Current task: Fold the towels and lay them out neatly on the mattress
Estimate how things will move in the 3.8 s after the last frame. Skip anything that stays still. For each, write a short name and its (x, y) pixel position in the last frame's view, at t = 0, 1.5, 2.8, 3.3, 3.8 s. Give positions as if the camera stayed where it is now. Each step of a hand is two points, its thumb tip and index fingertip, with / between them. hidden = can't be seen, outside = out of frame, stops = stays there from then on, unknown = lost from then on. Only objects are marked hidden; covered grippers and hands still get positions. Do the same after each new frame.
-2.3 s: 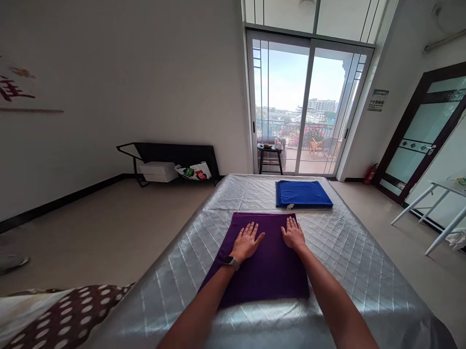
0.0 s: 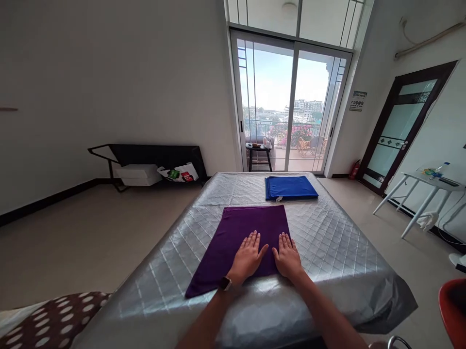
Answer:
purple towel: (246, 242) (246, 242) (248, 243) (251, 245) (267, 241)
left hand: (264, 246)/(258, 235) (281, 252)/(284, 242) (292, 276)/(293, 271) unknown
right hand: (274, 248)/(279, 234) (278, 258)/(278, 241) (287, 209)/(285, 208) (284, 206)/(283, 206) (319, 213)/(318, 213)

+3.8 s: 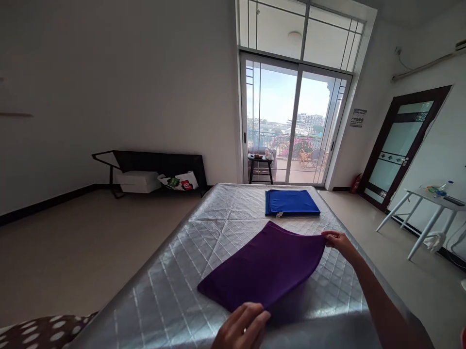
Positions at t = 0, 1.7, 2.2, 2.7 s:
purple towel: (266, 269) (293, 187) (291, 204) (291, 204)
left hand: (256, 318)/(267, 316) (270, 193)/(270, 197) (269, 210)/(264, 212) (272, 212)/(267, 213)
right hand: (322, 235)/(321, 235) (324, 184)/(324, 185) unknown

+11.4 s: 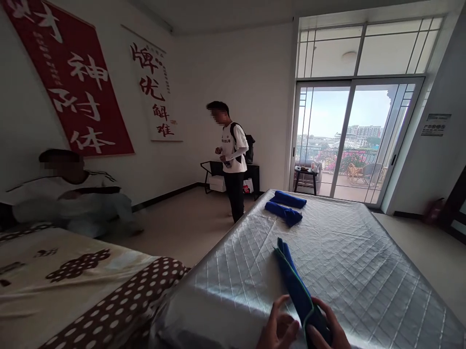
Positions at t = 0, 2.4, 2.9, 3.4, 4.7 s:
blue towel with green trim: (297, 286) (316, 225) (304, 266) stops
right hand: (314, 323)/(309, 297) (421, 235)/(422, 230) unknown

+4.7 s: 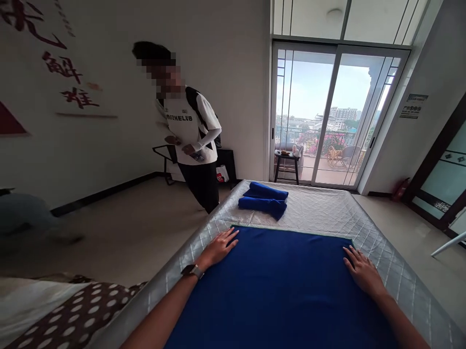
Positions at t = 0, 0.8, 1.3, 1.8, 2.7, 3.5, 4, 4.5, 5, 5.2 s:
left hand: (235, 238)/(238, 230) (299, 246)/(298, 235) (245, 233)/(243, 224) (245, 234)/(242, 224) (287, 243)/(287, 233) (239, 235)/(237, 226) (239, 237)/(237, 227) (243, 233)/(242, 224) (286, 253)/(284, 240) (247, 249)/(244, 236)
right hand: (345, 258)/(342, 247) (336, 247)/(337, 236) (337, 247)/(337, 236) (339, 244)/(342, 235) (340, 245)/(343, 235) (339, 244)/(342, 234) (340, 244)/(343, 235) (338, 253)/(341, 242) stops

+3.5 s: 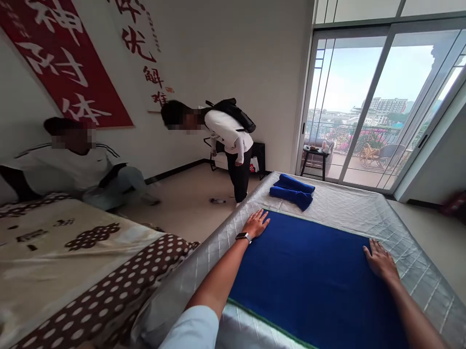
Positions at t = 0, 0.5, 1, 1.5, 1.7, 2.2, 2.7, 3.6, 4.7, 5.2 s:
left hand: (269, 218)/(268, 211) (269, 219)/(268, 211) (273, 217)/(272, 209) (309, 241)/(308, 230) (275, 230)/(273, 220) (265, 228)/(263, 219) (323, 265)/(326, 246) (268, 242)/(264, 228) (306, 267)/(304, 250) (245, 253)/(241, 237)
right hand: (364, 245)/(369, 237) (365, 246)/(370, 238) (362, 253)/(367, 244) (363, 253)/(368, 244) (363, 253)/(368, 244) (366, 263)/(372, 252) (368, 266)/(373, 254) (371, 284)/(375, 269) (371, 294)/(376, 277) (374, 295)/(376, 278)

